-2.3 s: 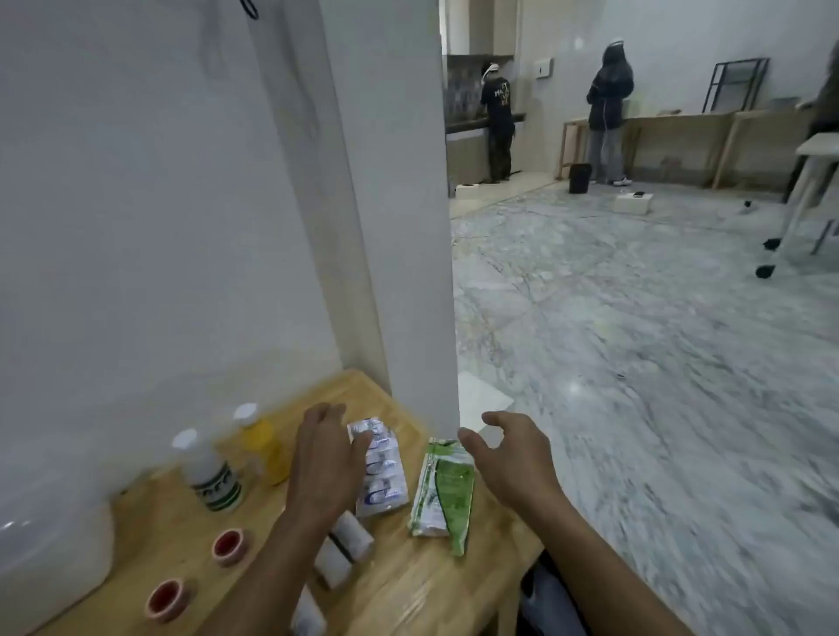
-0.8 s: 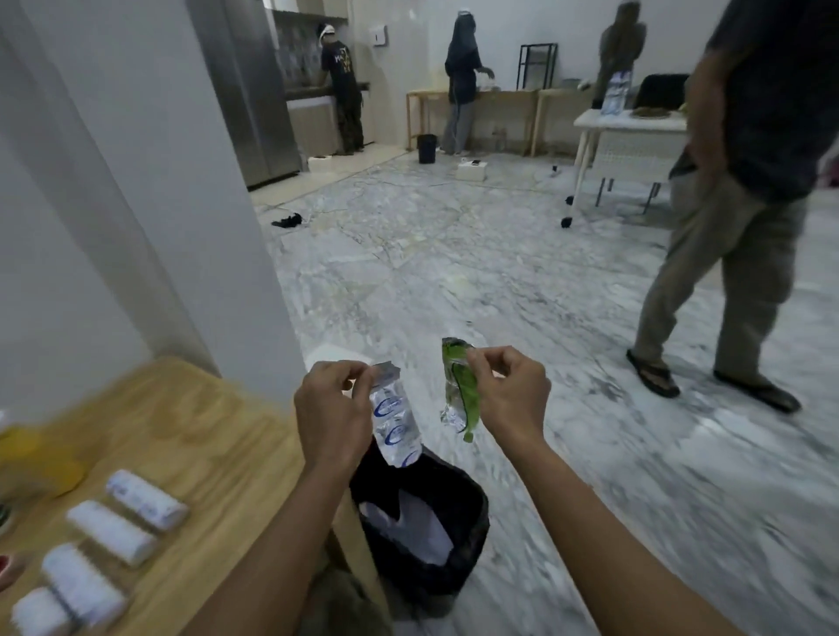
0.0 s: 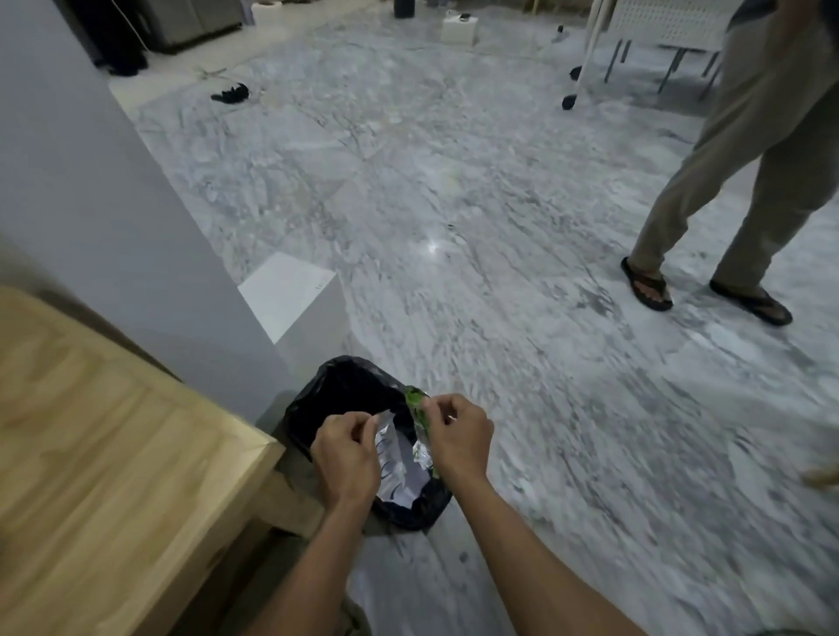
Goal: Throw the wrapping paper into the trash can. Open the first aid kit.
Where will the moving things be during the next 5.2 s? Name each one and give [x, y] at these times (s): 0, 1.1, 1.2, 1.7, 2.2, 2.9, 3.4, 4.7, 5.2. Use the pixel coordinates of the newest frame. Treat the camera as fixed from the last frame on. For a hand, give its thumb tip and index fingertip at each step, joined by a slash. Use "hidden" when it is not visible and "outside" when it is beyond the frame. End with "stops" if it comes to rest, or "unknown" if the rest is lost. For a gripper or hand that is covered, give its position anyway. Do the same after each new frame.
silver and blue wrapper: [391, 452] [390, 499] [390, 499] hidden hidden hidden hidden hidden hidden
green wrapper: [419, 426] [407, 499] [407, 499] hidden hidden hidden hidden hidden hidden
left hand: [373, 417]/[374, 424] [389, 396]/[369, 383] [401, 388]/[380, 374] outside unknown
right hand: [427, 397]/[427, 410] [432, 398]/[445, 384] [441, 389]/[452, 376] [189, 433]/[202, 391] outside unknown

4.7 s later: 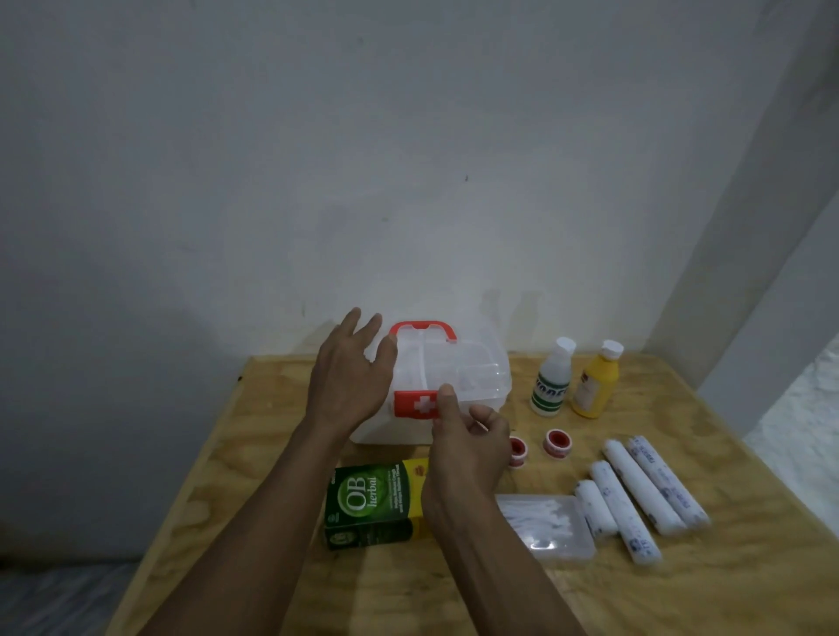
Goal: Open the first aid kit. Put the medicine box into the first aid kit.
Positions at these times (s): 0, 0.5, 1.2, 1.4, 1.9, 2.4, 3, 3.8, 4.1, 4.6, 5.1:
green and yellow medicine box: [387, 502] [387, 502] [387, 502] [387, 502] [387, 502] [387, 502] [387, 502] [395, 507] [477, 478] [504, 335] [451, 370]
left hand: [389, 334]/[376, 310] [389, 334]/[377, 309] [362, 319]/[328, 299] [390, 342]/[348, 314] [394, 363]/[387, 336] [396, 368]/[392, 353] [409, 382]/[394, 358] stops
right hand: [447, 387]/[466, 401] [418, 403]/[434, 376] [437, 314]/[442, 302] [437, 246]/[442, 235] [434, 204]/[445, 189] [440, 197]/[456, 179] [483, 385]/[486, 357] [408, 534]/[418, 461] [508, 514]/[502, 432] [513, 339]/[515, 295] [445, 376]/[449, 337]

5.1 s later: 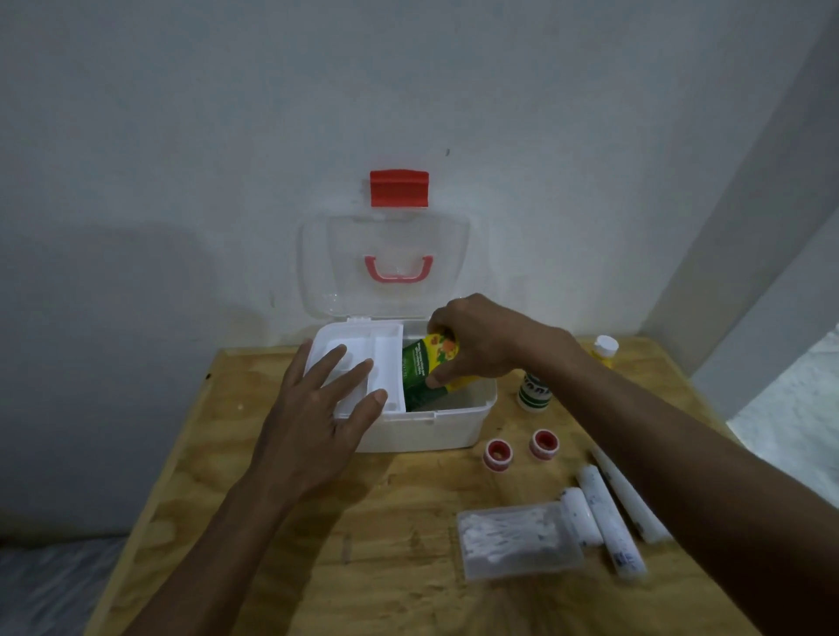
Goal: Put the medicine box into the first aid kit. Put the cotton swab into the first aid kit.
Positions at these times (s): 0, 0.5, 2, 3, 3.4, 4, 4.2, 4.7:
green and yellow medicine box: [433, 367] [427, 387] [417, 400] stops
clear cotton swab box: [519, 540] [519, 540] [519, 540] [519, 540] [527, 551] [528, 402] [488, 344] [444, 352]
right hand: [425, 379]/[430, 332] [428, 406]/[427, 369] [390, 371]/[387, 319] [526, 482]/[520, 433] [538, 590]/[523, 491] [537, 445]/[531, 362] [491, 360]/[500, 298] [443, 365]/[448, 311]

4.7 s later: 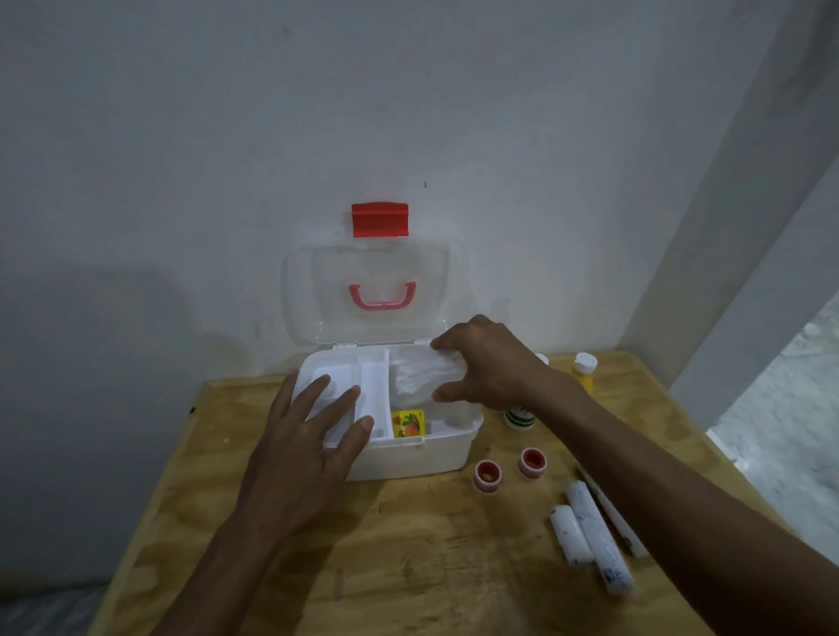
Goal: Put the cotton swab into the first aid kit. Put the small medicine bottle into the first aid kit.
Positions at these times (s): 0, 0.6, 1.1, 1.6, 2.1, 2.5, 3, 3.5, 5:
clear cotton swab box: [430, 376] [416, 386] [409, 387] [404, 390] [404, 392] [403, 393] [402, 395] hidden [407, 400]
left hand: [361, 421]/[351, 387] [361, 423]/[352, 388] [363, 423]/[354, 388] [364, 423]/[353, 387] [362, 423]/[353, 387] [363, 423]/[353, 386] [362, 423]/[353, 387] [364, 422]/[354, 387] [504, 492]/[498, 482]
right hand: [430, 389]/[432, 335] [412, 408]/[415, 351] [403, 379]/[395, 352] [414, 382]/[398, 347] [370, 376]/[371, 330] [364, 378]/[367, 331] [394, 352]/[388, 326] [384, 355]/[386, 338] [538, 455]/[542, 447]

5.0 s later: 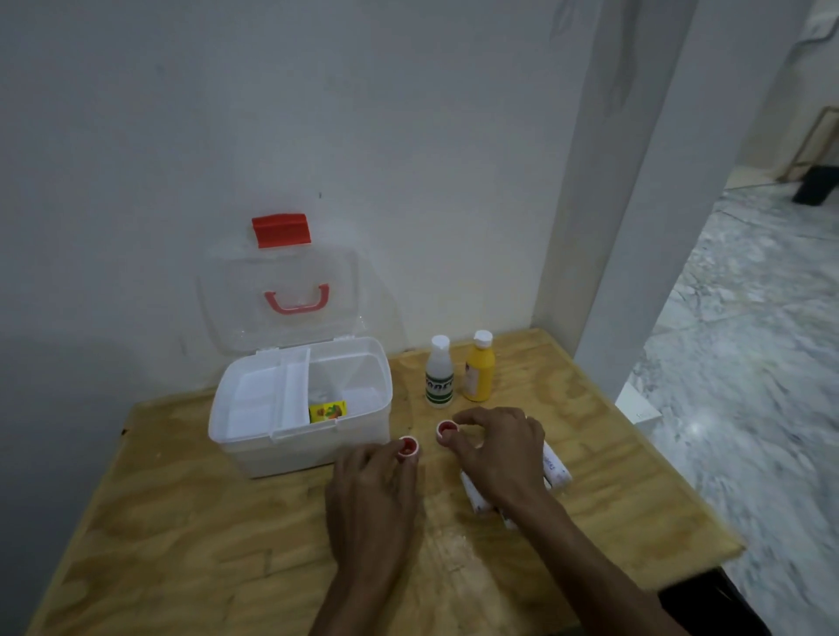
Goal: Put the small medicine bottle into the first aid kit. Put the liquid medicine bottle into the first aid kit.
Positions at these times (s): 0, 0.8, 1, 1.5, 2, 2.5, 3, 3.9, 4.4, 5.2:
small red and white roll: [408, 447] [404, 452] [400, 459] [274, 427] [230, 374] [241, 382] stops
small red and white roll: [447, 430] [446, 433] [447, 434] [371, 389] [272, 354] [266, 371] stops
left hand: [414, 458]/[411, 451] [409, 459]/[408, 460] [404, 469]/[404, 464] [282, 443]/[279, 432] [239, 376]/[231, 372] [245, 381]/[235, 375] [246, 384]/[238, 376] [274, 386]/[266, 367] [432, 454]/[426, 429] [449, 352]/[443, 335]
right hand: [444, 422]/[451, 416] [443, 427]/[445, 422] [444, 432]/[446, 431] [359, 393]/[367, 387] [251, 354]/[260, 348] [252, 371]/[258, 362] [255, 370]/[260, 361] [326, 373]/[330, 358] [520, 420]/[518, 411] [475, 344]/[484, 329]

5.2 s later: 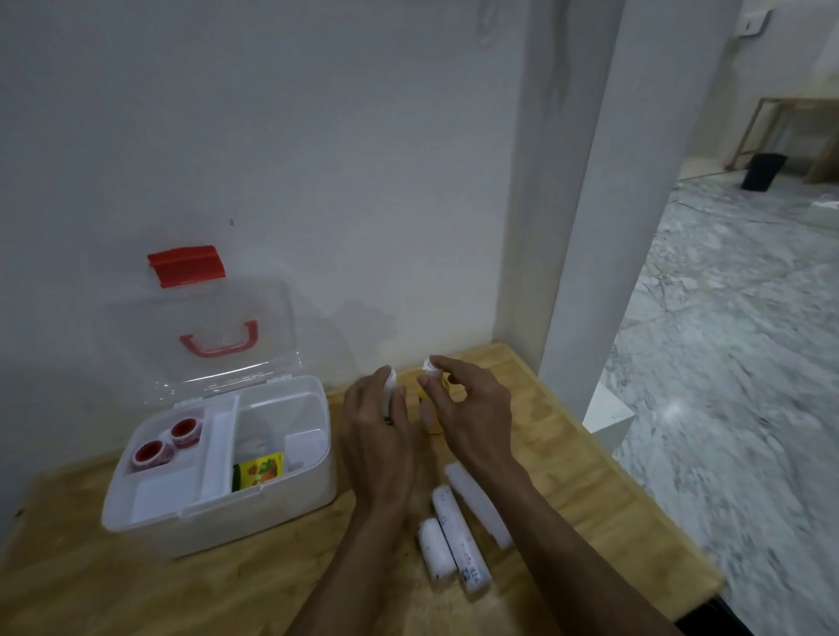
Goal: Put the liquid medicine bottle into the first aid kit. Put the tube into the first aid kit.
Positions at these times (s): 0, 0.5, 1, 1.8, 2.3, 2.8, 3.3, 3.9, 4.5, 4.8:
white bottle with green label: [389, 393] [391, 393] [355, 392] [248, 381] [274, 421] [275, 423] stops
yellow bottle with white cap: [431, 397] [437, 397] [413, 376] [286, 405] [296, 429] [300, 434] stops
left hand: [394, 389]/[387, 369] [396, 385]/[394, 366] [351, 350]/[335, 327] [241, 340]/[234, 323] [278, 375]/[275, 360] [275, 388]/[276, 374] [269, 394]/[270, 378] [279, 404]/[267, 377] [440, 535]/[428, 521] [427, 534]/[420, 510]
right hand: [424, 377]/[433, 358] [432, 371]/[440, 357] [406, 338]/[413, 324] [278, 371]/[284, 354] [285, 399]/[291, 379] [284, 412]/[289, 395] [284, 416]/[290, 392] [386, 399]/[392, 378] [453, 529]/[460, 525] [470, 526]/[472, 533]

